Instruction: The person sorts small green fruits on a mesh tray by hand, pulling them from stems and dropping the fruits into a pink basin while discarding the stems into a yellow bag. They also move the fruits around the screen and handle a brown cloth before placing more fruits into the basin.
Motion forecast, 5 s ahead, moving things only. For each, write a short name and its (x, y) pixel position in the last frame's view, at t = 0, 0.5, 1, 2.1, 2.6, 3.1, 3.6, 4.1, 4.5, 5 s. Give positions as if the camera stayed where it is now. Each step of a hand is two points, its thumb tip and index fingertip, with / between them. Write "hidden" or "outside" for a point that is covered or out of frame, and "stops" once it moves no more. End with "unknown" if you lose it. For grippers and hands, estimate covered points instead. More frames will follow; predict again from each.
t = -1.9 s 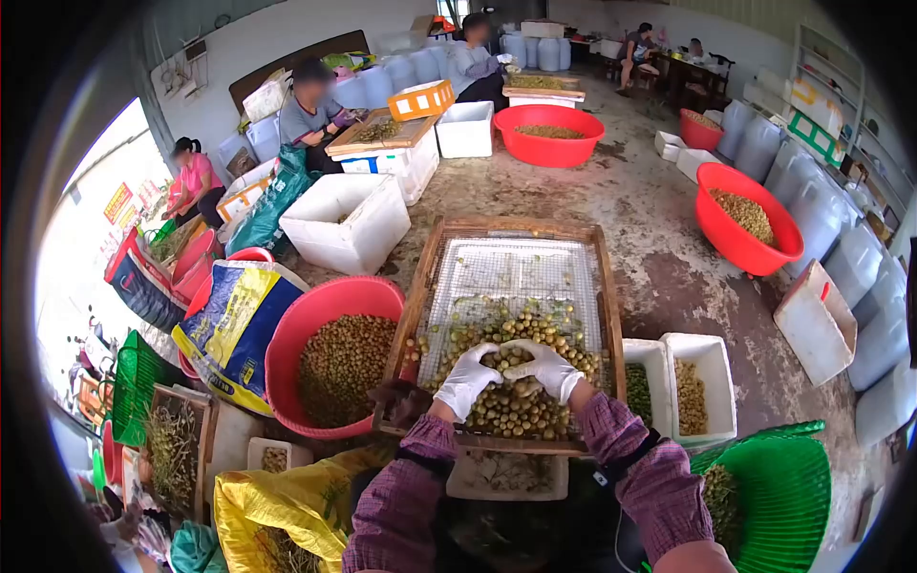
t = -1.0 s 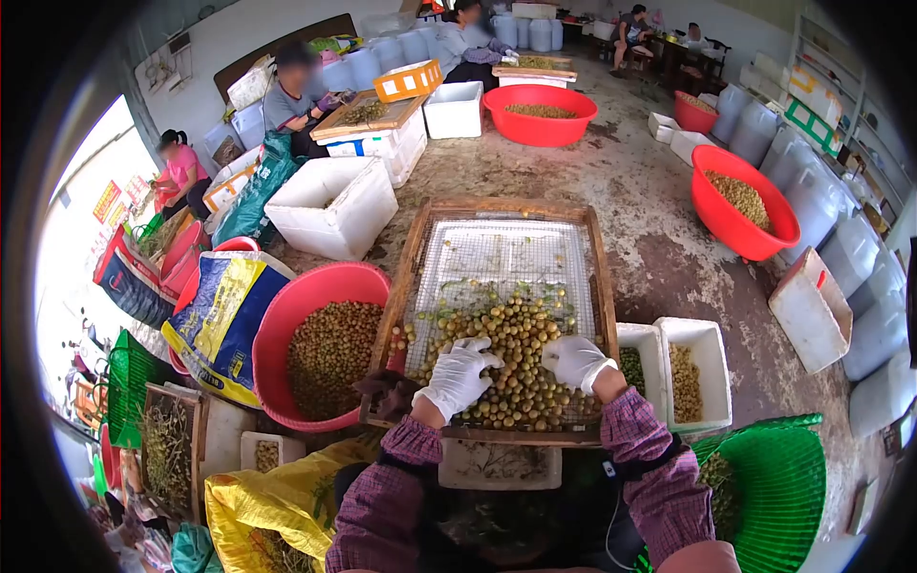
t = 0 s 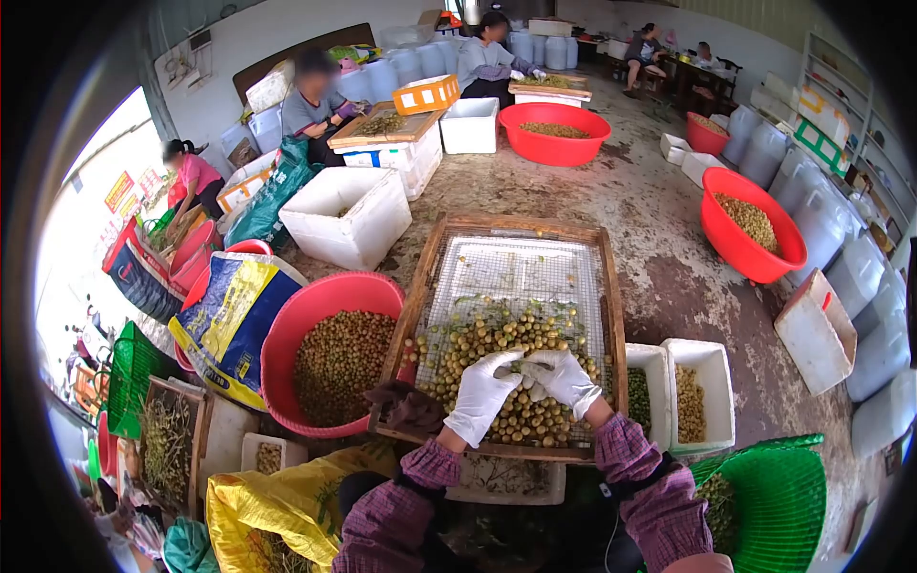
small bunch of picked fruits: (519, 368) (520, 363) (534, 368) hidden hidden hidden hidden (546, 360) (507, 362) (501, 355)
left hand: (522, 376)/(517, 352) (521, 372)/(523, 356) (493, 350)/(502, 341) (476, 350)/(489, 342) (499, 376)/(506, 356) (499, 368)/(507, 362) (507, 409)/(500, 401) (499, 370)/(495, 372) (494, 362)/(501, 359) (464, 351)/(473, 341)
right hand: (524, 368)/(521, 371) (527, 367)/(525, 367) (531, 363)/(530, 367) (567, 326)/(569, 315) (544, 342)/(531, 327) (534, 329)/(536, 329) (564, 393)/(563, 387) (526, 338)/(532, 330) (499, 348)/(499, 348) (496, 328)/(490, 332)

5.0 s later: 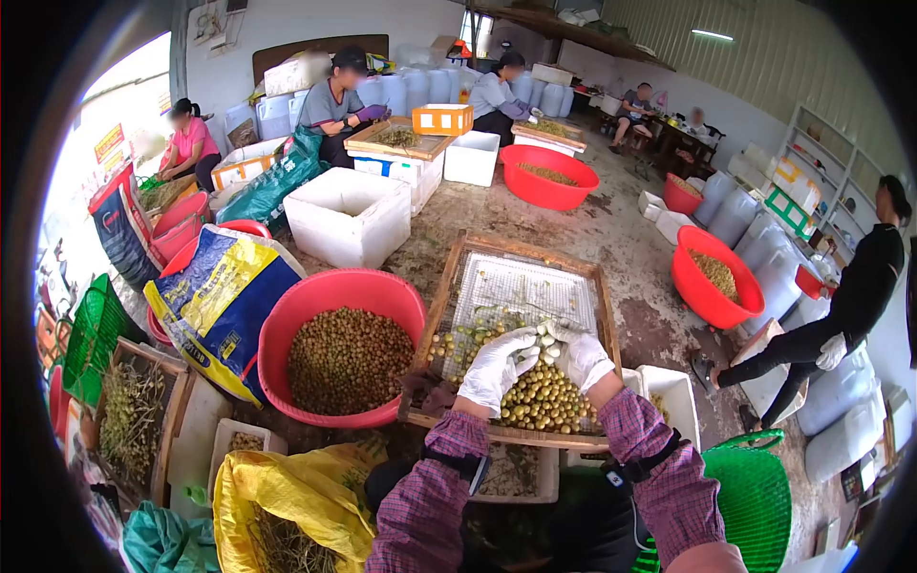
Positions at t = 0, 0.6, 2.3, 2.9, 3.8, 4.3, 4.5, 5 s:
left hand: (526, 337)/(532, 330) (529, 336)/(549, 344) unknown
right hand: (551, 321)/(544, 324) (565, 308)/(560, 311) unknown

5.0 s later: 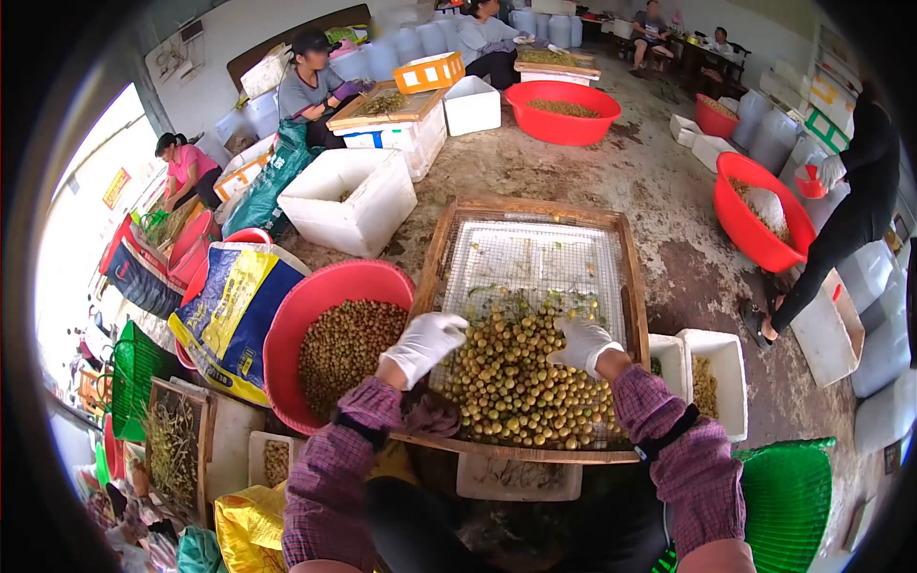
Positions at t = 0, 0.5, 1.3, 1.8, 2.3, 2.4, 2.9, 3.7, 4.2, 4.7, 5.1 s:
handful of yellow-green fruits: hidden hidden hidden hidden (536, 358) (537, 355) (538, 351) (524, 360) (525, 372) (525, 381) (429, 341)
left hand: (459, 338)/(457, 328) (492, 356)/(491, 355) (550, 347)/(557, 353) (521, 384)/(522, 383) (529, 370)/(532, 345) (527, 361)/(533, 341) (513, 342)/(517, 336) (509, 338)/(529, 336) (524, 350)/(531, 346) (528, 355)/(537, 352) (431, 318)/(440, 317)
right hand: (552, 355)/(563, 324) (517, 344)/(515, 328) (574, 333)/(569, 329) (579, 342)/(572, 334) (541, 366)/(535, 343) (548, 354)/(536, 338) (564, 334)/(546, 327) (546, 357)/(542, 338) (545, 353)/(538, 339) (541, 359)/(543, 353) (555, 357)/(559, 347)

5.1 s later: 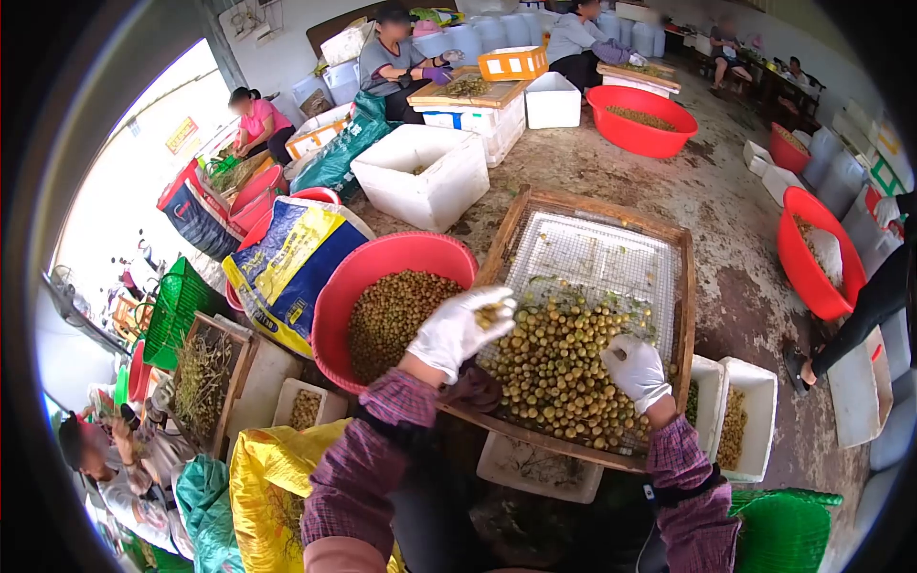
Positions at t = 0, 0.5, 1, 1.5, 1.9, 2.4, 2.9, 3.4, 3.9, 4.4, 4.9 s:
handful of yellow-green fruits: hidden hidden (576, 350) (577, 349) (590, 357) (583, 365) (566, 377) (563, 374) (557, 375) (555, 371) (546, 357)
left hand: (494, 294)/(502, 294) (530, 331)/(532, 306) (571, 349)/(576, 335) (558, 314)/(574, 326) (567, 325)/(591, 335) (590, 343)/(603, 333) (584, 360)/(593, 363) (575, 347)/(583, 351) (563, 347)/(573, 344) (561, 344)/(570, 343) (544, 327)/(562, 330)
right hand: (602, 354)/(608, 346) (593, 357)/(602, 320) (580, 358)/(575, 335) (613, 332)/(594, 336) (612, 326)/(596, 318) (619, 325)/(614, 317) (586, 356)/(576, 351) (583, 363)/(584, 347) (579, 358)/(582, 343) (578, 347)/(580, 341) (549, 425)/(550, 416)

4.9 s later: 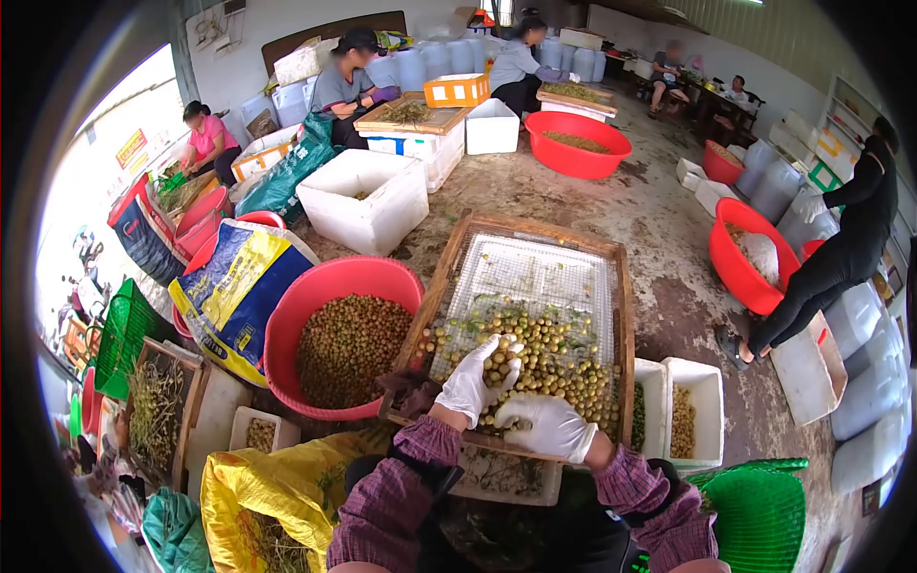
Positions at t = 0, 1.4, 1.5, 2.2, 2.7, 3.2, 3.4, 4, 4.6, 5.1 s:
left hand: (495, 336)/(511, 339) (478, 326)/(501, 325) (479, 327)/(501, 324) (488, 338)/(506, 332) (490, 342)/(510, 343) (512, 345)/(530, 354) (524, 358)/(526, 364) (480, 320)/(504, 328) (354, 294)/(344, 295) (516, 339)/(514, 318)
right hand: (509, 423)/(509, 415) (519, 365)/(520, 357) (502, 369)/(506, 356) (509, 340)/(510, 338) (498, 359)/(505, 357) (500, 359)/(506, 349) (512, 354)/(522, 352) (536, 368)/(537, 363) (481, 468)/(475, 458) (562, 334)/(558, 310)

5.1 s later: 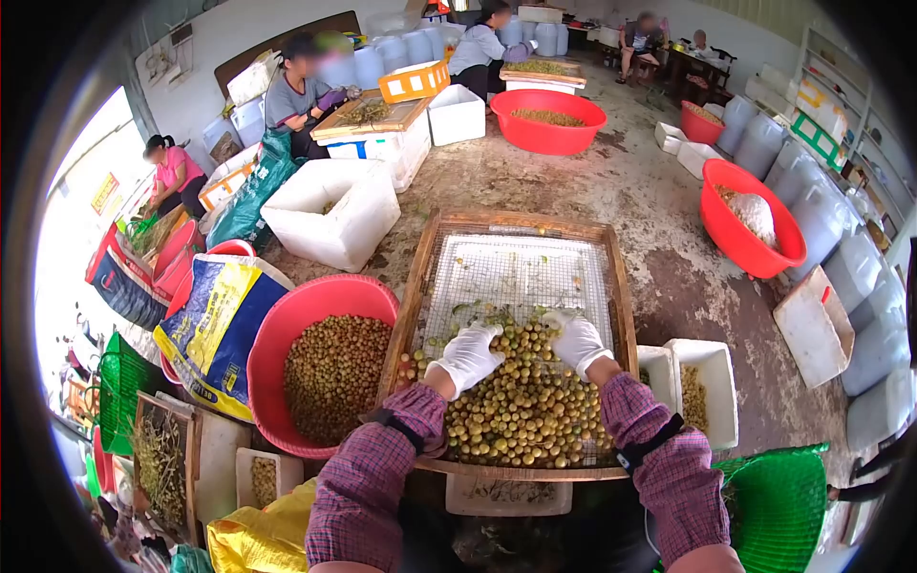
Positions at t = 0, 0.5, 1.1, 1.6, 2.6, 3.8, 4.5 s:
handful of small unripe green fruits: hidden hidden hidden hidden (496, 356) (518, 364) (676, 379)
left hand: (503, 355)/(498, 330) (491, 397)/(494, 376) (445, 344)/(447, 337) (432, 340)/(434, 328) (442, 371)/(445, 371) (457, 382)/(468, 366) (484, 389)/(482, 390)
right hand: (554, 340)/(546, 314) (520, 350)/(516, 345) (494, 329)/(488, 319) (496, 334)/(492, 328) (481, 367)/(485, 365) (523, 331)/(493, 345) (665, 360)/(663, 369)

